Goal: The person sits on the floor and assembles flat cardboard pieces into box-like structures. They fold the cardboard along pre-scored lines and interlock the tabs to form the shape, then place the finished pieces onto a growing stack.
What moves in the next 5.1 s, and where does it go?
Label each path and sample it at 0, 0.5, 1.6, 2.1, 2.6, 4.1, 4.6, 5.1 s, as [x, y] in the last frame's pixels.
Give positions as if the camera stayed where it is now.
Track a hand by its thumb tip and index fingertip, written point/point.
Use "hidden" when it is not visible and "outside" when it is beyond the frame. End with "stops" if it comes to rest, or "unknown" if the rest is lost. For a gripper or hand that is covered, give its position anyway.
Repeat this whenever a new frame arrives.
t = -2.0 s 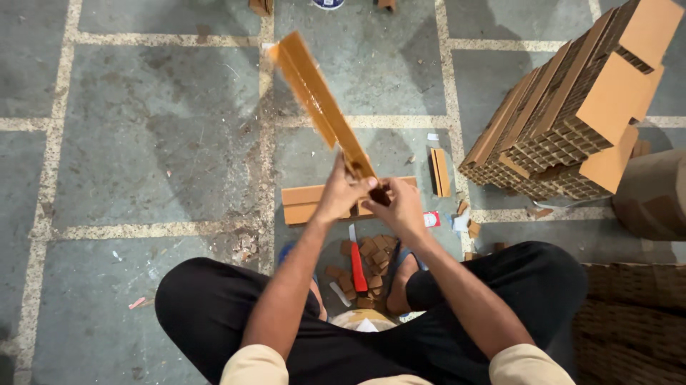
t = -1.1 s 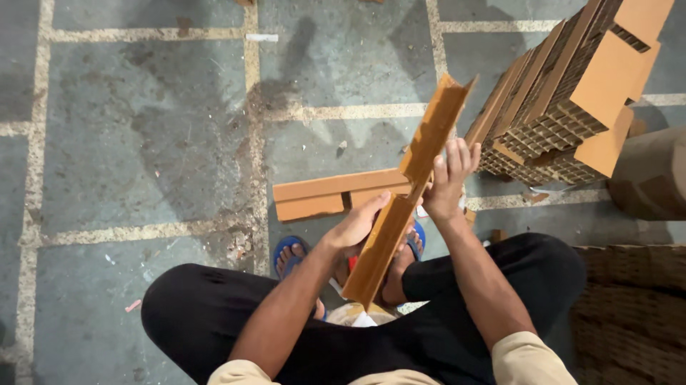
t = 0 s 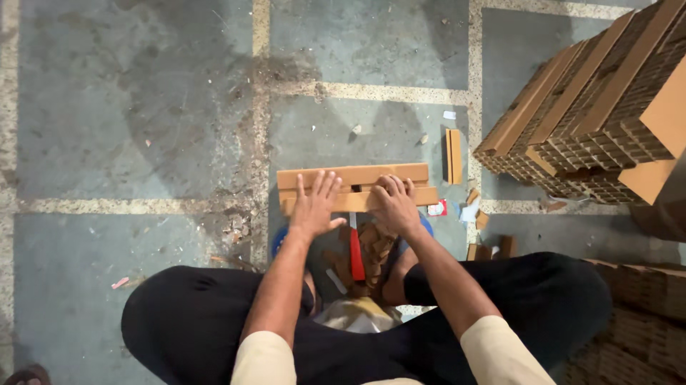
left hand: [342, 219]/[334, 175] [328, 214]/[333, 172] [324, 194]/[329, 173] [325, 194]/[305, 170] [298, 207]/[279, 201] [343, 217]/[347, 171] [351, 216]/[345, 172] [358, 215]/[345, 173]
right hand: [372, 212]/[373, 190] [367, 208]/[363, 167] [379, 208]/[369, 174] [392, 192]/[420, 172] [416, 197]/[425, 185] [384, 204]/[382, 164] [403, 207]/[405, 164] [361, 217]/[380, 175]

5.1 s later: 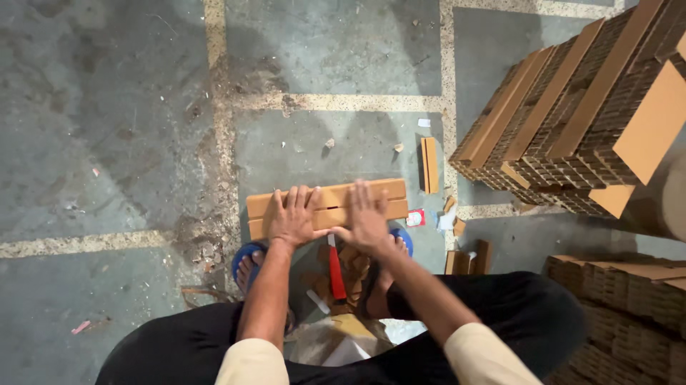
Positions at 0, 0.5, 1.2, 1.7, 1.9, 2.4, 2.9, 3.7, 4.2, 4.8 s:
notched L-shaped cardboard edge strip: [330, 217] [333, 216] [336, 222] [337, 221] [339, 223] [335, 224] [334, 224] [338, 222] [329, 221] [348, 213]
long honeycomb cardboard block with centre slot: [328, 205] [332, 203] [334, 210] [335, 208] [337, 210] [333, 213] [333, 213] [337, 210] [325, 211] [345, 199]
left hand: [332, 233]/[315, 190] [334, 233]/[316, 187] [333, 222]/[311, 188] [336, 193]/[314, 187] [294, 202]/[276, 197] [282, 209]/[267, 186] [330, 236]/[322, 191] [335, 231]/[326, 190] [332, 235]/[322, 193] [348, 219]/[323, 190]
right hand: [335, 234]/[353, 188] [375, 218]/[391, 180] [356, 227]/[352, 184] [356, 230]/[354, 184] [356, 231]/[356, 186] [355, 231]/[354, 186] [345, 219]/[362, 176] [341, 224]/[348, 189] [352, 210]/[364, 191] [381, 228]/[385, 180]

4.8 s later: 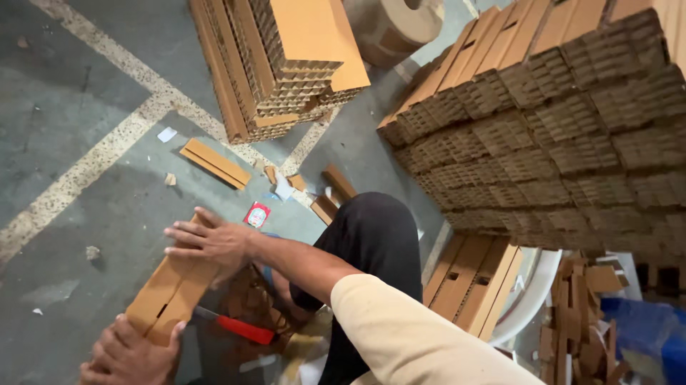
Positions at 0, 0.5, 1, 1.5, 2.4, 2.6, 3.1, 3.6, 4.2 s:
notched L-shaped cardboard edge strip: [175, 313] [170, 322] [163, 326] [163, 337] [176, 333] [178, 340] [187, 336] [177, 338] [191, 335]
long honeycomb cardboard block with centre slot: [159, 307] [155, 314] [148, 320] [145, 332] [162, 329] [166, 335] [172, 330] [164, 332] [177, 329]
left hand: [182, 316]/[127, 327] [175, 325]/[123, 339] [168, 328]/[114, 340] [170, 334]/[115, 348] [202, 333]/[136, 318] [196, 358]/[123, 341] outside [187, 360]/[123, 342] [159, 363]/[109, 371]
right hand: [223, 284]/[175, 251] [206, 273]/[155, 254] [190, 292]/[136, 281] [184, 304]/[128, 293] [208, 314]/[149, 296] [211, 317]/[156, 297] [225, 298]/[177, 276] [196, 333]/[146, 308] [220, 312]/[178, 300]

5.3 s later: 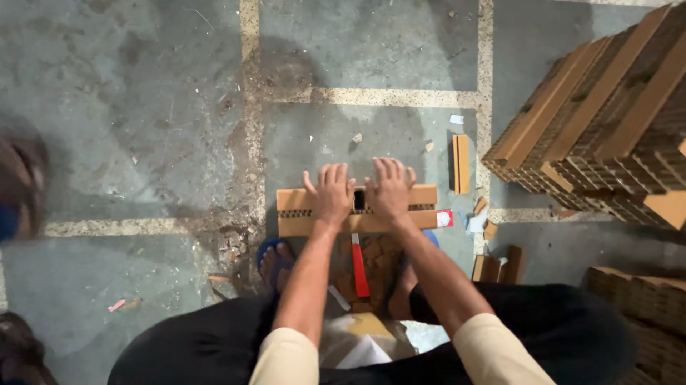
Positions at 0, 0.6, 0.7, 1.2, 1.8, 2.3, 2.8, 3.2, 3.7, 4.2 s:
long honeycomb cardboard block with centre slot: [358, 210] [357, 205] [354, 200] [353, 206] [355, 202] [358, 208] [357, 204] [357, 207] [359, 192] [358, 207]
left hand: [352, 180]/[344, 164] [345, 178]/[315, 156] [308, 178]/[275, 160] [258, 182]/[263, 190] [256, 191]/[262, 187] [268, 194]/[270, 200] [353, 184]/[345, 177] [356, 185]/[342, 177] [283, 193]/[279, 189] [295, 209]/[278, 207]
right hand: [369, 182]/[378, 160] [371, 175]/[381, 152] [402, 172]/[408, 164] [437, 168]/[438, 173] [452, 172]/[439, 170] [437, 184]/[438, 184] [358, 183]/[364, 167] [356, 186]/[364, 166] [422, 179]/[435, 170] [416, 199]/[437, 188]

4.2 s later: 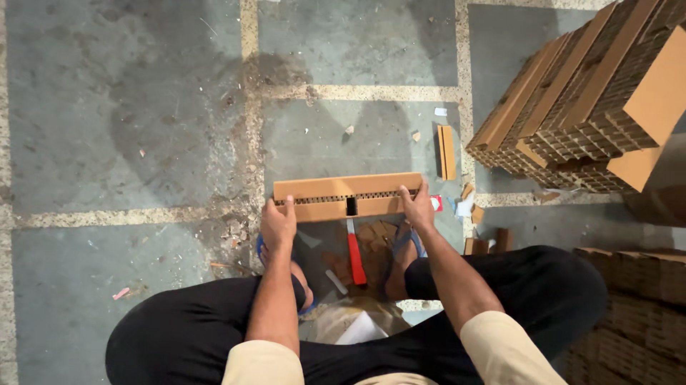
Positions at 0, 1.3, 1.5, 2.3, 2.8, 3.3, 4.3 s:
long honeycomb cardboard block with centre slot: [349, 197] [349, 206] [346, 212] [346, 202] [350, 209] [344, 203] [346, 198]
left hand: [291, 198]/[274, 199] [305, 194]/[291, 191] [281, 200]/[276, 197] [345, 184]/[339, 185] [328, 195]/[313, 181] [278, 193]/[265, 184] [289, 207]/[264, 200]
right hand: [402, 189]/[421, 179] [381, 189]/[393, 172] [386, 193]/[398, 178] [348, 188]/[354, 170] [359, 193]/[368, 168] [393, 180]/[410, 164] [402, 200]/[421, 188]

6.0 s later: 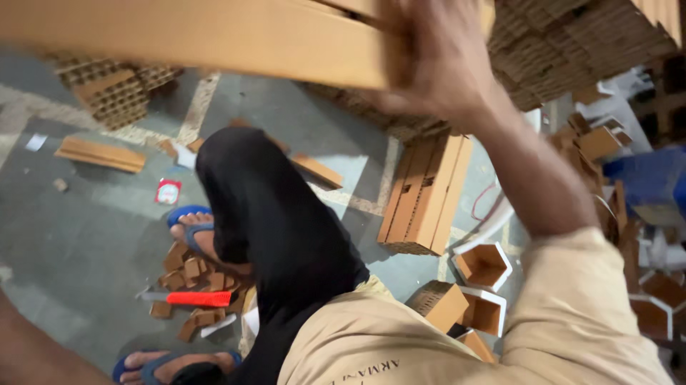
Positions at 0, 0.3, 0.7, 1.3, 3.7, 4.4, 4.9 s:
long honeycomb cardboard block with centre slot: [241, 27] [427, 132] [390, 176] [398, 217] [320, 191] stops
left hand: [176, 333]/[111, 321] [202, 323]/[146, 306] [208, 325]/[151, 309] [182, 364]/[109, 374] unknown
right hand: [396, 96]/outside [440, 174]/[474, 140] [398, 195]/[422, 187] [384, 230]/[413, 214] [196, 249]/[210, 238] [190, 252]/[203, 240] [191, 253]/[203, 243]

